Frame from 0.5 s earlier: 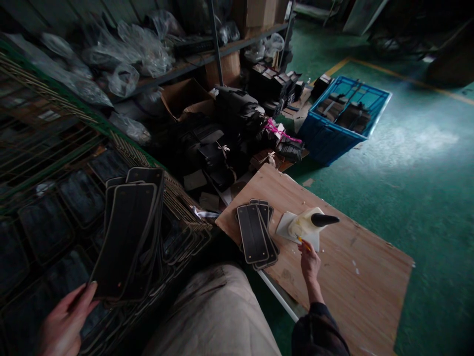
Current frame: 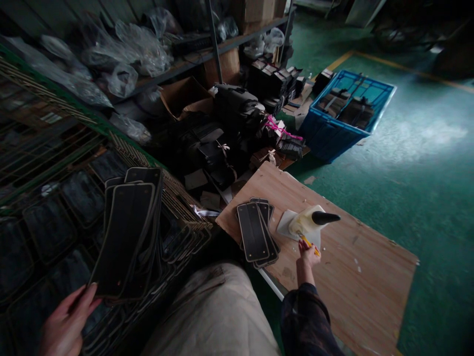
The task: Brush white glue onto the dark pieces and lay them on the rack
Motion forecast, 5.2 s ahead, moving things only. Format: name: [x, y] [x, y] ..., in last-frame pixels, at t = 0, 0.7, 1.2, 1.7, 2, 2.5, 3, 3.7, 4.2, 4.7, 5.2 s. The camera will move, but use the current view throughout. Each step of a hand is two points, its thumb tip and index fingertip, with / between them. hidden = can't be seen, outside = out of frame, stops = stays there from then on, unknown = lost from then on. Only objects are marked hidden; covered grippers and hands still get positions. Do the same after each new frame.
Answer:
yellow-handled glue brush: [309, 245] [309, 249] [297, 239] [258, 226] [128, 227] [81, 221] [66, 276] [81, 203] [31, 306] [72, 211] [96, 199]
dark rounded rectangular panel: [124, 238] [124, 239] [120, 241] [115, 243] [99, 251] [78, 261] [75, 260] [85, 256] [80, 254] [85, 254] [90, 254]
right hand: [314, 240]/[311, 239] [314, 241]/[309, 242] [297, 243]/[297, 240] [255, 229]/[260, 219] [133, 240]/[144, 222] [74, 232]/[90, 219] [61, 291]/[75, 276] [74, 211]/[92, 202] [24, 303]/[42, 298] [70, 220]/[85, 211] [93, 202]/[104, 196]

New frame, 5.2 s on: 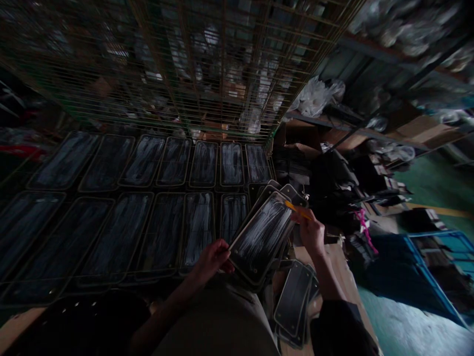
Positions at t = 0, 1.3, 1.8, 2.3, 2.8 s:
yellow-handled glue brush: [295, 209] [284, 266] [268, 287] [283, 236] [309, 227]
right hand: [299, 213]/[295, 208] [292, 274]/[290, 267] [272, 298]/[265, 287] [290, 240]/[284, 237] [314, 234]/[309, 227]

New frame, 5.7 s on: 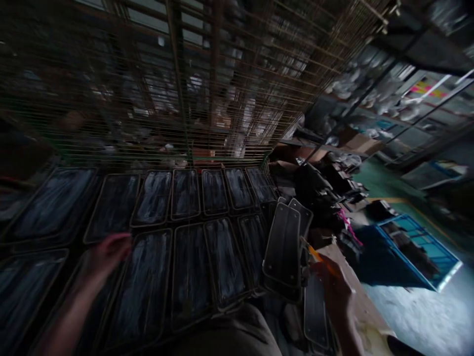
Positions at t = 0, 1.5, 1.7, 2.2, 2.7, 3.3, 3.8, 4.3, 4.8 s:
yellow-handled glue brush: [316, 256] [306, 261] [309, 230] [300, 262] [299, 240] [296, 258] [307, 217] [308, 219] [311, 256]
dark rounded rectangular panel: [283, 242] [291, 244] stops
right hand: [324, 269]/[320, 255] [316, 262]/[306, 260] [317, 233]/[310, 230] [307, 268]/[297, 263] [309, 240]/[302, 239] [304, 260]/[296, 258] [311, 220]/[305, 216] [312, 226]/[306, 220] [319, 264]/[310, 258]

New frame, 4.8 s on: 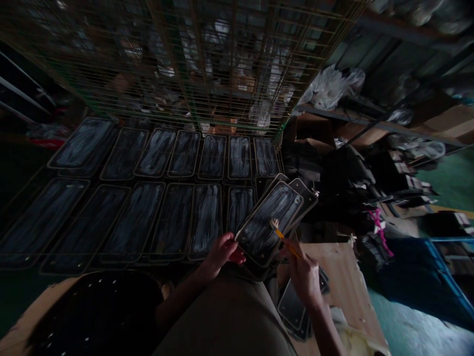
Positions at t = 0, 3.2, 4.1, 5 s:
yellow-handled glue brush: [285, 240] hidden outside outside

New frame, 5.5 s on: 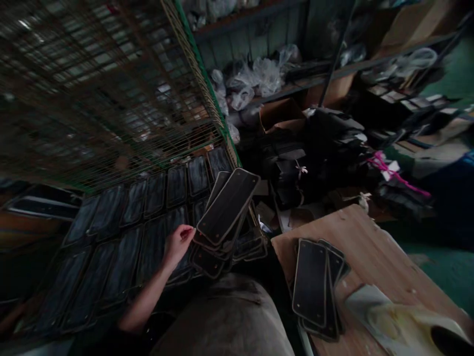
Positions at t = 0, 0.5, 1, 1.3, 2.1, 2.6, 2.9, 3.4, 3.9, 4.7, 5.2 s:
yellow-handled glue brush: [356, 312] [293, 259] [226, 203] [212, 196] [206, 223] [188, 256] [200, 203] [188, 239] [191, 217] [192, 195] [213, 187]
dark rounded rectangular panel: [228, 206] [226, 206] [205, 220] [209, 223] [209, 222] [208, 220] [209, 221] [207, 220] [204, 222] [206, 222] [208, 223]
left hand: [198, 230]/[194, 230] [201, 222]/[193, 225] [184, 243]/[181, 246] [186, 249]/[184, 250] [183, 248]/[185, 249] [182, 247]/[184, 251] [185, 247]/[183, 253] [181, 247]/[181, 253] [175, 246]/[178, 257] [177, 247]/[183, 253] [178, 247]/[185, 254]

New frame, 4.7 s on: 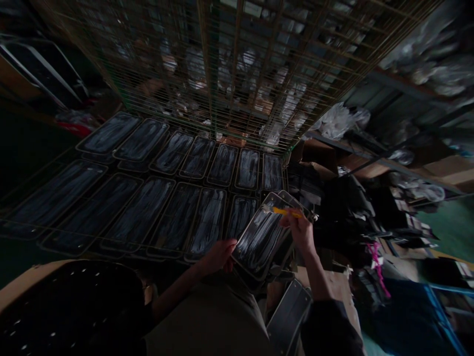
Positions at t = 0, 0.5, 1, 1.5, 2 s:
yellow-handled glue brush: [284, 212] [297, 212] [285, 222] [289, 241] [281, 259]
right hand: [290, 214]/[285, 212] [301, 219]/[297, 213] [291, 230]/[286, 226] [298, 250]/[293, 243] [287, 270]/[280, 261]

